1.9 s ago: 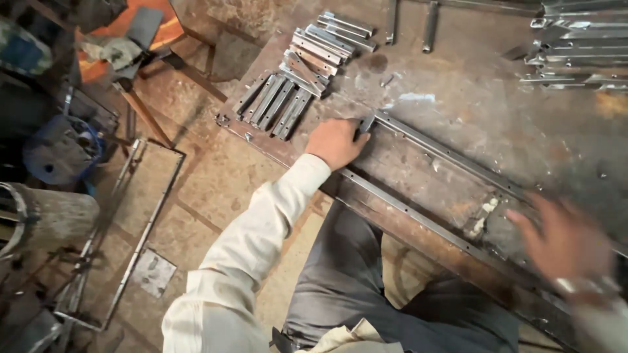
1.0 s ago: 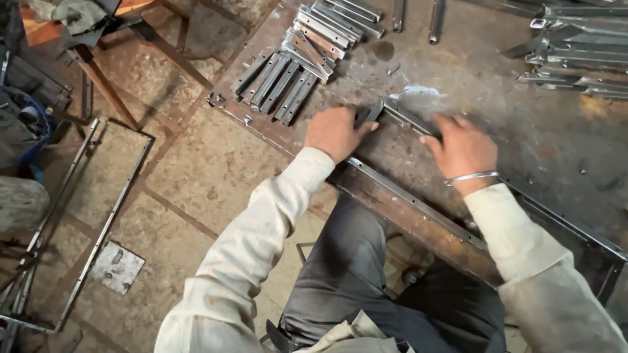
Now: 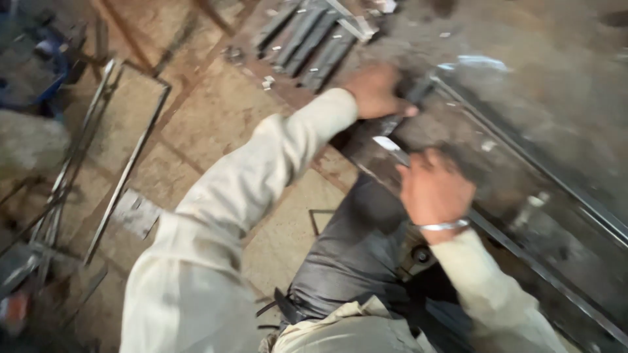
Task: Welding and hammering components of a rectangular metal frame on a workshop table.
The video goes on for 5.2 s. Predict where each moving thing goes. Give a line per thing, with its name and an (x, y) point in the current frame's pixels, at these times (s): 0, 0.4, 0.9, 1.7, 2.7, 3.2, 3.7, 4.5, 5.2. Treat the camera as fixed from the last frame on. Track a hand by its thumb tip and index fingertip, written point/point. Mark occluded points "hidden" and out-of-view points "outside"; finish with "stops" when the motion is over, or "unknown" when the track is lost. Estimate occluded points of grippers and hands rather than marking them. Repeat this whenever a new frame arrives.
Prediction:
long drilled steel bar: (554, 176) (554, 176) (547, 200) (536, 193) (536, 190) (551, 194) (552, 187) (537, 186) (518, 173)
long drilled steel bar: (504, 242) (590, 276) outside stops
short steel bar: outside outside outside (609, 307) (581, 295) (573, 290) (601, 303) (601, 303) (596, 296)
left hand: (409, 115)/(392, 83) (389, 103)/(362, 80) (622, 279)/(617, 256) (615, 264)/(599, 250) (613, 271)/(608, 246) (612, 318)/outside (617, 318)/outside (611, 315)/outside (593, 240)/(585, 219)
right hand: (399, 169)/(412, 166) (462, 242)/(490, 227) (600, 306)/(611, 322) outside (624, 271)/(604, 279) (618, 267)/(607, 277) (625, 309)/outside (610, 305)/outside (588, 279)/(599, 301)

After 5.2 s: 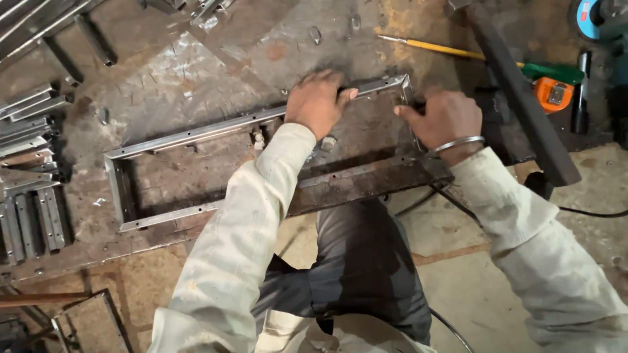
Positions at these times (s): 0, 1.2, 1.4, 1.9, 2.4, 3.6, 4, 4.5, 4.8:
long drilled steel bar: (257, 119) (271, 117) (272, 116) (273, 112) (267, 113) (268, 114) (270, 116) (273, 113) (259, 108)
short steel bar: (414, 116) (426, 110) (431, 108) (434, 106) (432, 109) (428, 112) stops
hammer with dark handle: (515, 90) (515, 90) (515, 90) (515, 90) (515, 90) (480, 112) (462, 135) (512, 100) (528, 85)
left hand: (356, 90)/(341, 81) (400, 115)/(413, 94) (396, 116)/(410, 93) (399, 120)/(411, 94) (399, 124)/(410, 100) (363, 106)/(350, 92) (362, 107)/(352, 93) (367, 107)/(353, 90) (413, 111)/(370, 54)
right hand: (398, 110)/(429, 110) (408, 108)/(430, 104) (410, 107)/(430, 102) (410, 108)/(432, 103) (408, 111)/(432, 103) (479, 118)/(494, 110) (457, 143)/(465, 127) (489, 111)/(510, 88) (472, 81)/(498, 66)

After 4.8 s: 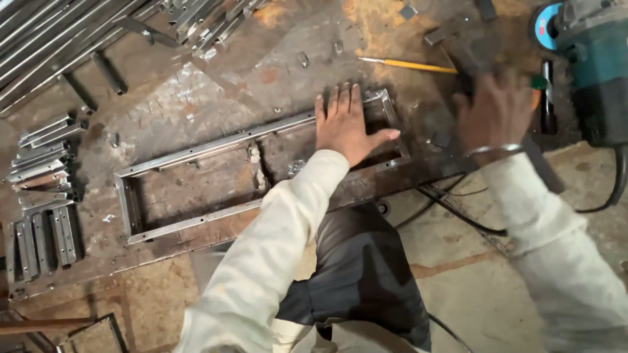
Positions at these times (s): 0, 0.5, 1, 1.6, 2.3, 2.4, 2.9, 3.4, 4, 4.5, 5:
long drilled steel bar: (250, 134) (258, 127) (256, 128) (263, 127) stops
hammer with dark handle: (491, 106) (514, 104) stops
left hand: (396, 131)/(353, 80) (402, 137)/(357, 76) (402, 138)/(358, 78) (404, 138)/(383, 126) (412, 145)/(398, 126) stops
right hand: (453, 100)/(475, 86) (390, 95)/(390, 88) (389, 95)/(396, 100) (388, 92)/(391, 96) (391, 94)/(396, 97) (391, 94)/(396, 97) (393, 93)/(397, 95) (395, 93)/(399, 95) (391, 92)/(396, 96) stops

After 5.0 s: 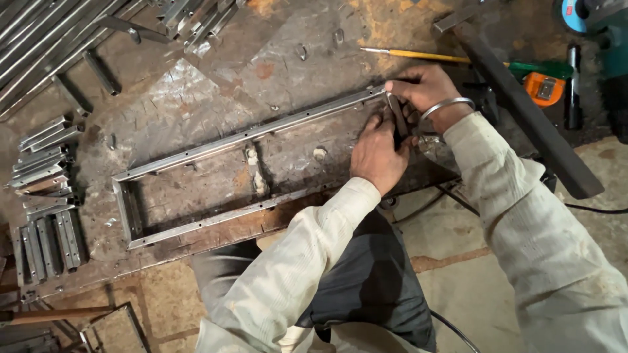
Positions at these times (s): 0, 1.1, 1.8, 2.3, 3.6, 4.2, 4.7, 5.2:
long drilled steel bar: (250, 133) (250, 133) (258, 124) (260, 121) (260, 129) (262, 121) stops
short steel bar: (399, 121) (395, 107) (404, 112) (406, 109) (400, 110) (407, 102) (408, 99) (407, 97)
left hand: (412, 139)/(395, 117) (398, 116)/(390, 110) (371, 94)/(360, 82) (372, 91)/(366, 76) (382, 105)/(391, 72) (398, 99)/(392, 95) (400, 100)/(399, 98) (399, 101)/(400, 101)
right hand: (386, 86)/(391, 89) (380, 73)/(383, 71) (394, 118)/(422, 113) (398, 115)/(418, 115) (396, 115)/(413, 112) (400, 109)/(418, 110) (404, 109)/(421, 105) (403, 110)/(420, 103)

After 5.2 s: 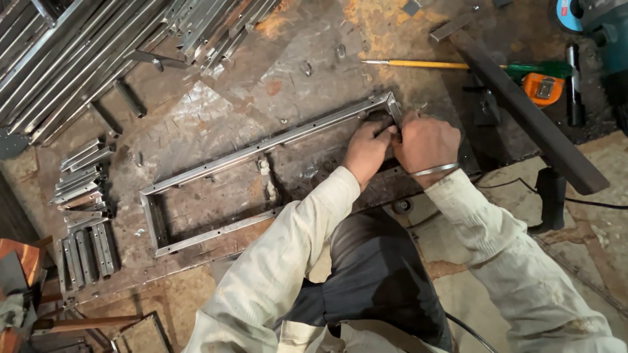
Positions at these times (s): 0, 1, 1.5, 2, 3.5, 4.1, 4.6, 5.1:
short steel bar: (399, 124) (400, 132) (402, 133) (400, 135) (401, 133) (406, 135) stops
black welding torch: (551, 192) (551, 192) (551, 192) (551, 192) (551, 192) (551, 192) (551, 192) (541, 213)
left hand: (391, 127)/(394, 128) (404, 141)/(394, 130) (405, 141)/(394, 132) (403, 142)/(396, 131) (403, 145)/(398, 127) (407, 145)/(402, 128) stops
right hand: (395, 136)/(412, 129) (387, 97)/(391, 98) (388, 100)/(392, 99) (385, 102)/(392, 101) (388, 104)/(393, 102) (389, 100)/(394, 99) (511, 240)/(520, 240) (525, 228)/(534, 226)

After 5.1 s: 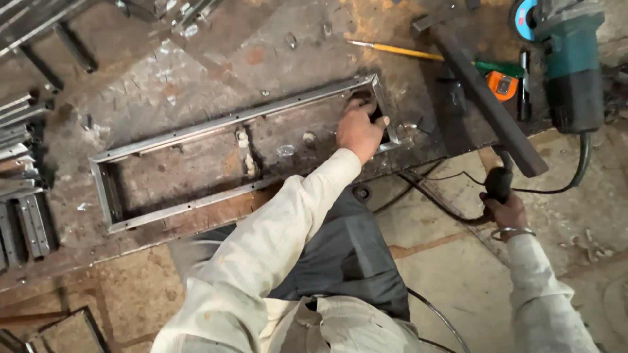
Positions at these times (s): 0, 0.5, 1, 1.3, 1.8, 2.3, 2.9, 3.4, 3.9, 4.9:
short steel bar: (385, 110) (375, 111) (390, 113) (393, 115) (391, 111) (391, 110) (389, 114) (390, 112) (389, 111) (389, 97)
black welding torch: (498, 184) (499, 224) (481, 249) (497, 169) (474, 124) (471, 120) (465, 121) (466, 118) (476, 119) (521, 209)
left hand: (387, 120)/(375, 104) (381, 123)/(369, 109) (393, 122)/(382, 106) (394, 125)/(384, 109) (395, 122)/(382, 117) (394, 122)/(382, 116) (393, 125)/(385, 110) (394, 122)/(384, 104) (393, 122)/(382, 105) (385, 120)/(377, 104)
right hand: (483, 198)/(490, 197) (482, 237)/(486, 231) (477, 262)/(473, 259) (505, 173)/(493, 183) (471, 126)/(481, 153) (466, 121)/(478, 149) (460, 121)/(479, 148) (462, 118)/(483, 146) (475, 123)/(488, 149) (519, 208)/(507, 216)

